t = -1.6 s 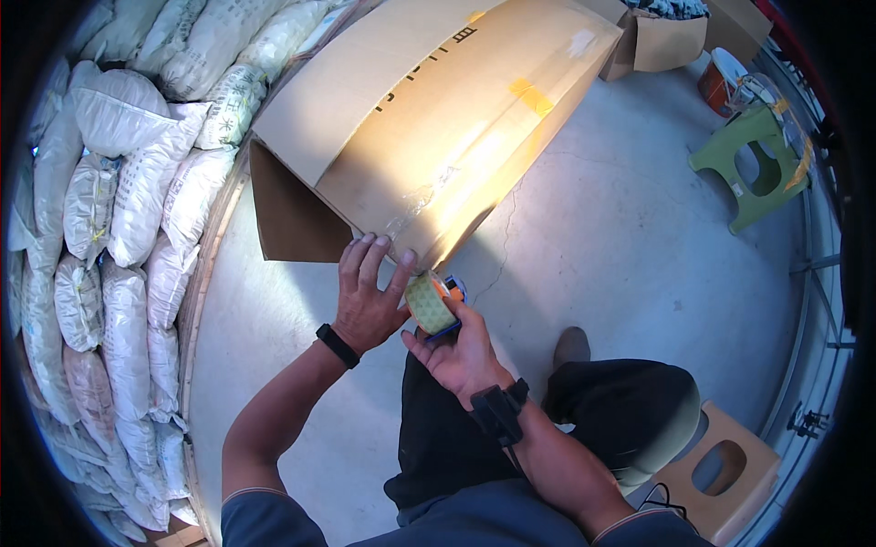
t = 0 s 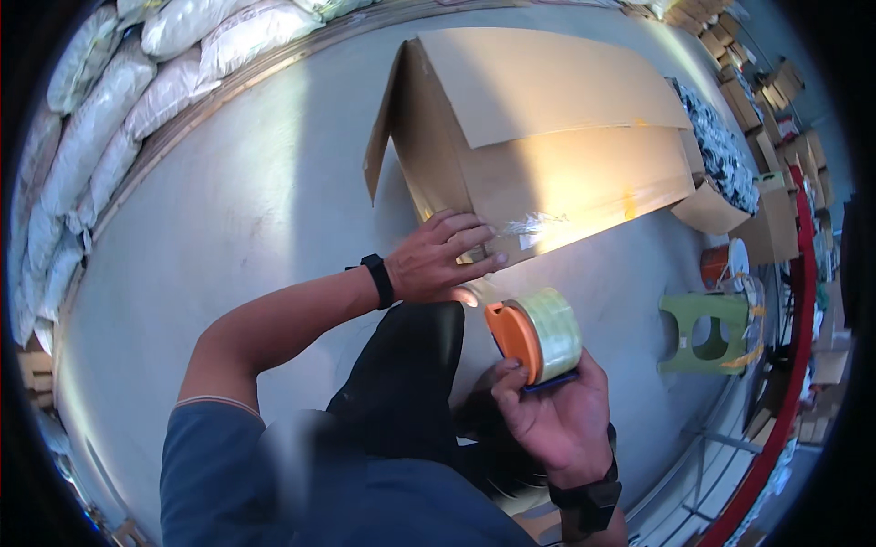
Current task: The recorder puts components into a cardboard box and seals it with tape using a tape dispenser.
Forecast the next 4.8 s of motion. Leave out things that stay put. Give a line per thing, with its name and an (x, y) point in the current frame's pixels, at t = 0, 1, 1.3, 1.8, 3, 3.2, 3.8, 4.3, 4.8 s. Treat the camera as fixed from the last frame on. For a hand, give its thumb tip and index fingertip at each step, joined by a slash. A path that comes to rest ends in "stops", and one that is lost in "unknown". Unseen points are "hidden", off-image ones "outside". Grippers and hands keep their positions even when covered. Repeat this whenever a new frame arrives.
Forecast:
orange tape dispenser with clear tape roll: (534, 341) (700, 349) (686, 366) (691, 380) (581, 353) (581, 338) (597, 341) (633, 342) (721, 363)
left hand: (472, 294)/(505, 259) (467, 260)/(494, 242) (461, 254)/(484, 242) (413, 236)/(427, 227) (600, 318)/(566, 298) (577, 263)/(539, 248) (471, 269)/(447, 248) (401, 283)/(413, 254) (403, 312)/(420, 289)
right hand: (567, 344)/(520, 335) (718, 360)/(679, 337) (700, 374)/(661, 349) (695, 390)/(657, 343) (620, 342)/(591, 346) (609, 333)/(580, 329) (629, 329)/(598, 331) (657, 333)/(639, 331) (745, 362)/(730, 350)

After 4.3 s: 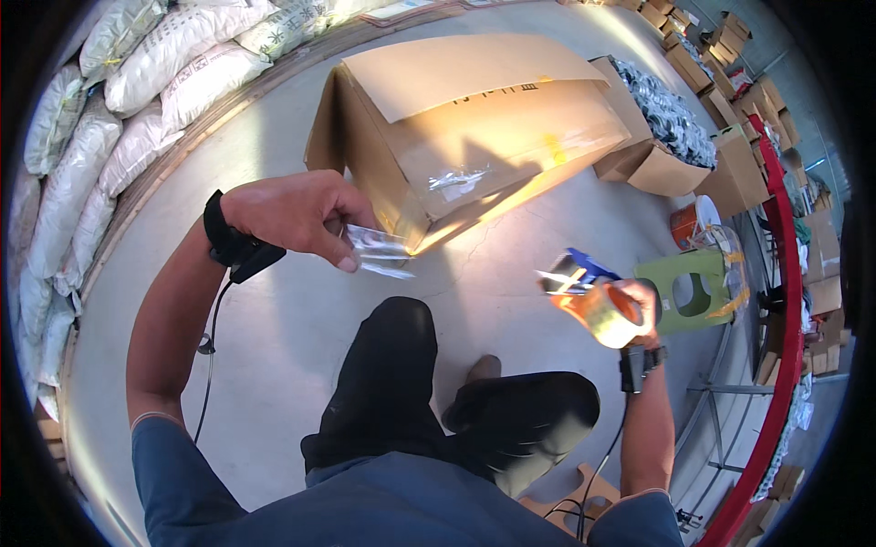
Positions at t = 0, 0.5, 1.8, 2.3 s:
orange tape dispenser with clear tape roll: (597, 299) (692, 298) (724, 335) (714, 350)
left hand: (353, 269)/(361, 245) (355, 290)/(369, 270) (477, 169)/(473, 175) (454, 144)/(456, 141)
right hand: (618, 285)/(601, 288) (717, 291)/(699, 284) (741, 327)/(727, 325) (737, 343)/(721, 335)

